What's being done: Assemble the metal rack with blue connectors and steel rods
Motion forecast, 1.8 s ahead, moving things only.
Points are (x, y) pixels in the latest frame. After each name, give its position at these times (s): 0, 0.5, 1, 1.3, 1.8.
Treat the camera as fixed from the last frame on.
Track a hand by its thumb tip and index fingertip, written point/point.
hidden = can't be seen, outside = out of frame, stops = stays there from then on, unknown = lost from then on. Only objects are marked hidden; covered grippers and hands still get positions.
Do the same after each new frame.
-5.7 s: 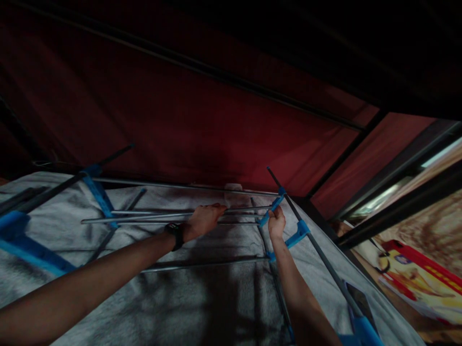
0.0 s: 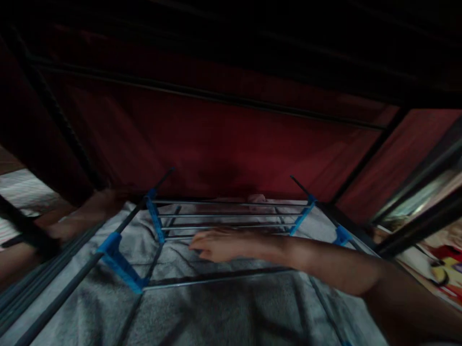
right hand: (203, 250)/(191, 253) (320, 190)/(316, 196) (310, 195)/(306, 199) stops

